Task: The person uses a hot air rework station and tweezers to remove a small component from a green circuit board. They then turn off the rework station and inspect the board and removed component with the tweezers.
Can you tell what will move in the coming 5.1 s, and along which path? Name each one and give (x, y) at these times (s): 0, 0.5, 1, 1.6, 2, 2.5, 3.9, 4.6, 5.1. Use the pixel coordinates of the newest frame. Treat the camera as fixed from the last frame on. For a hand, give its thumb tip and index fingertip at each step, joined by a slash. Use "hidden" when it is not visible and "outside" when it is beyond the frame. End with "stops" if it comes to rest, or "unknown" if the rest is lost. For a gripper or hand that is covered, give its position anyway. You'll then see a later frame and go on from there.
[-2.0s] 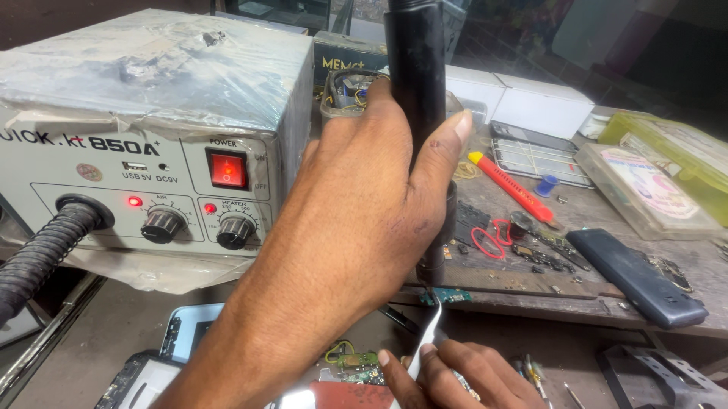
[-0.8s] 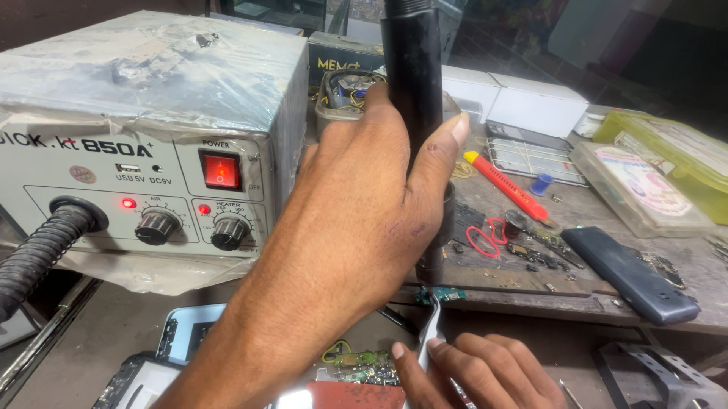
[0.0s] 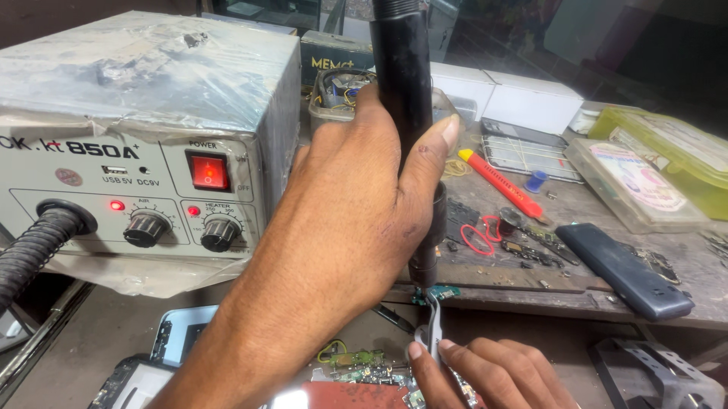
black hot air gun handpiece: (412, 117) (413, 119) (394, 102) (349, 71) (348, 69) (353, 77) (388, 103) stops
curved metal tweezers: (435, 344) (440, 352) (441, 356) (438, 355) (438, 355) (438, 356) (447, 357) (448, 351) (446, 347)
left hand: (445, 122)/(414, 151) (448, 127)/(415, 149) (437, 105)/(388, 134) (395, 59)/(357, 94) (392, 60)/(358, 100) (398, 66)/(364, 114) (431, 106)/(387, 152) stops
right hand: (431, 360)/(415, 343) (430, 370)/(412, 360) (439, 375)/(415, 364) (430, 381)/(408, 362) (432, 385)/(410, 362) (429, 387)/(409, 365) (440, 379)/(424, 370) (442, 378)/(425, 358) (444, 369)/(426, 351)

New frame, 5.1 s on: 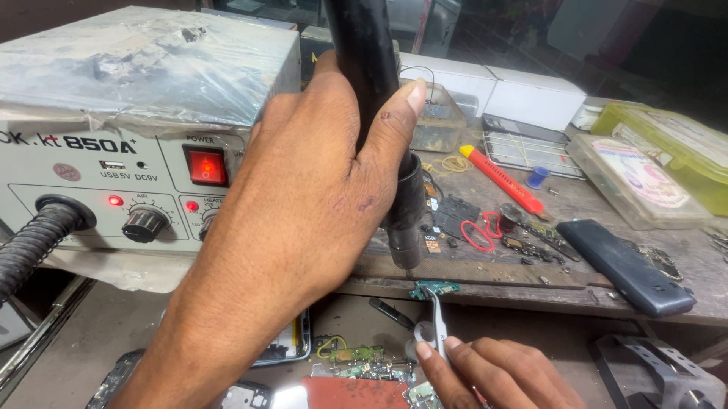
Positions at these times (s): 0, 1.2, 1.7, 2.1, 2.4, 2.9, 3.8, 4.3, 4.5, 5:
black hot air gun handpiece: (374, 91) (375, 93) (375, 93) (373, 92) (377, 97) (372, 97) (383, 103) (386, 106) (384, 106) (376, 100)
curved metal tweezers: (440, 342) (436, 341) (437, 345) (438, 344) (440, 343) (443, 342) (452, 341) (455, 340) (457, 340) (460, 336)
left hand: (417, 93)/(376, 136) (418, 95)/(381, 131) (419, 93)/(381, 131) (415, 91)/(382, 129) (416, 95)/(385, 141) (411, 95)/(375, 134) (422, 103)/(387, 146) (426, 107)/(388, 148) (424, 106)/(389, 144) (415, 100)/(378, 140)
right hand: (439, 364)/(419, 345) (433, 358)/(415, 347) (428, 365)/(413, 354) (438, 370)/(417, 353) (445, 371)/(424, 352) (444, 376)/(427, 353) (448, 379)/(443, 351) (469, 386)/(452, 348) (468, 389)/(452, 349) (474, 383)/(459, 346)

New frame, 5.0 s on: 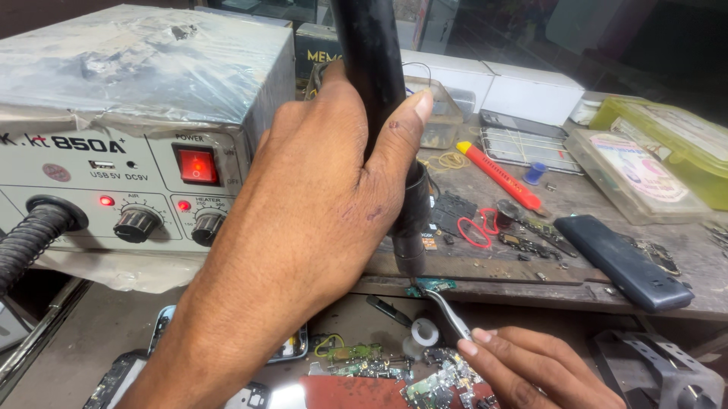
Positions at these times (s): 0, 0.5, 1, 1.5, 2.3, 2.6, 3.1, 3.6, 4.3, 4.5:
black hot air gun handpiece: (381, 98) (383, 101) (388, 104) (384, 104) (396, 104) (402, 110) (403, 112) (396, 110) (385, 102) (383, 100)
left hand: (423, 98)/(383, 139) (426, 100)/(383, 142) (429, 104)/(392, 143) (425, 106)/(387, 143) (441, 102)/(398, 147) (445, 109)/(399, 147) (444, 116)/(400, 143) (439, 110)/(395, 147) (427, 101)/(388, 143) (425, 104)/(386, 151)

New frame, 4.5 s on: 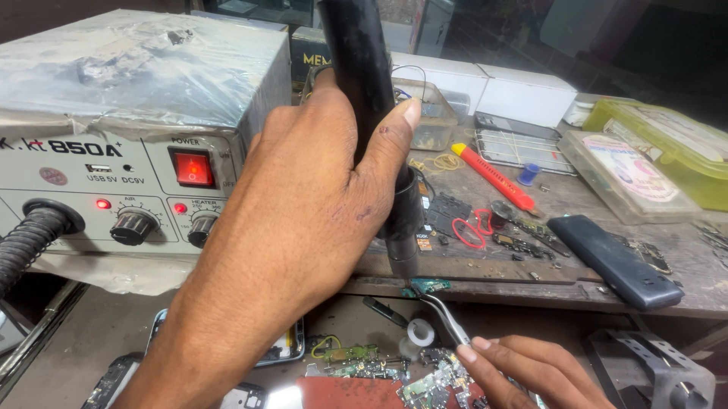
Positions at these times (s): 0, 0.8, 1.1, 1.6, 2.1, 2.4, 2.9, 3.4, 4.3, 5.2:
black hot air gun handpiece: (370, 106) (386, 107) (394, 111) (382, 105) (374, 110) stops
curved metal tweezers: (465, 341) (496, 329) (501, 326) (496, 323) (485, 320) (487, 319) (485, 324) (468, 318) (472, 312) (469, 312)
left hand: (409, 110)/(374, 154) (426, 108)/(383, 158) (436, 114)/(388, 161) (424, 102)/(381, 153) (416, 111)/(376, 151) (415, 113)/(375, 155) (415, 110)/(372, 154) (413, 112)/(374, 151) (413, 109)/(372, 147) (413, 110)/(365, 156)
right hand: (471, 380)/(461, 353) (493, 335)/(498, 319) (499, 326)/(508, 314) (493, 325)/(501, 311) (481, 326)/(486, 311) (483, 323)/(487, 310) (481, 326)/(486, 311) (480, 342)/(478, 325) (484, 329)/(481, 310) (485, 331)/(479, 309)

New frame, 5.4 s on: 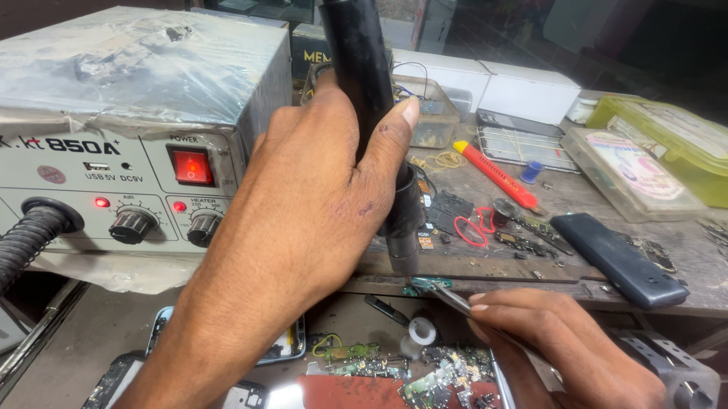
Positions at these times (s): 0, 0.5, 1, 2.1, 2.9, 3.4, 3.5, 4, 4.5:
black hot air gun handpiece: (370, 103) (368, 103) (368, 103) (373, 102) (368, 98) (362, 98) (361, 98) (364, 97) (376, 88)
curved metal tweezers: (469, 309) (466, 311) (467, 312) (465, 311) (468, 313) (467, 314) (467, 314) (469, 314) (485, 306)
left hand: (413, 104)/(361, 151) (408, 102)/(364, 145) (408, 102)/(365, 141) (413, 101)/(371, 141) (406, 99)/(371, 142) (403, 100)/(362, 144) (401, 101)/(363, 149) (406, 98)/(365, 142) (423, 90)/(378, 154)
right hand: (485, 333)/(481, 308) (480, 333)/(477, 314) (485, 333)/(479, 317) (489, 336)/(479, 321) (492, 346)/(478, 321) (493, 345)/(482, 324) (494, 344)/(483, 324) (496, 345)/(485, 326) (516, 348)/(501, 313)

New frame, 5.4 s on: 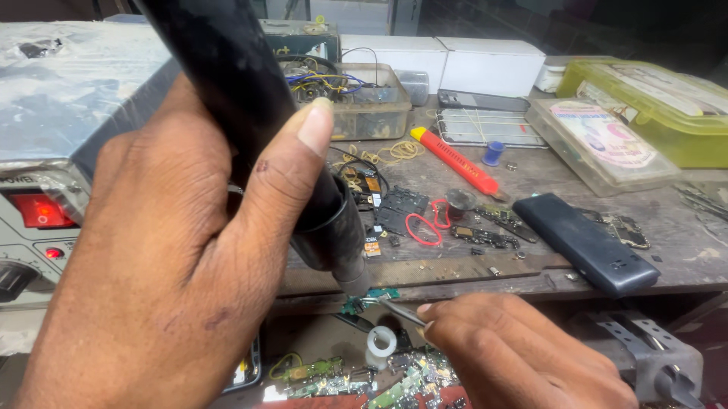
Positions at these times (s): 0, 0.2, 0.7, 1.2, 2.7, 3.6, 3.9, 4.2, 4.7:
black hot air gun handpiece: (250, 114) (250, 111) (250, 108) (233, 106) outside hidden hidden hidden outside
curved metal tweezers: (414, 319) (413, 318) (421, 315) (412, 321) (525, 333) hidden hidden outside outside
left hand: (312, 114)/(291, 104) (311, 112)/(291, 97) (312, 111)/(295, 99) (295, 109)/(270, 122) outside unknown
right hand: (436, 344)/(440, 321) (437, 347)/(439, 315) (446, 355)/(447, 319) (438, 362)/(441, 325) (547, 349)/(543, 314) unknown

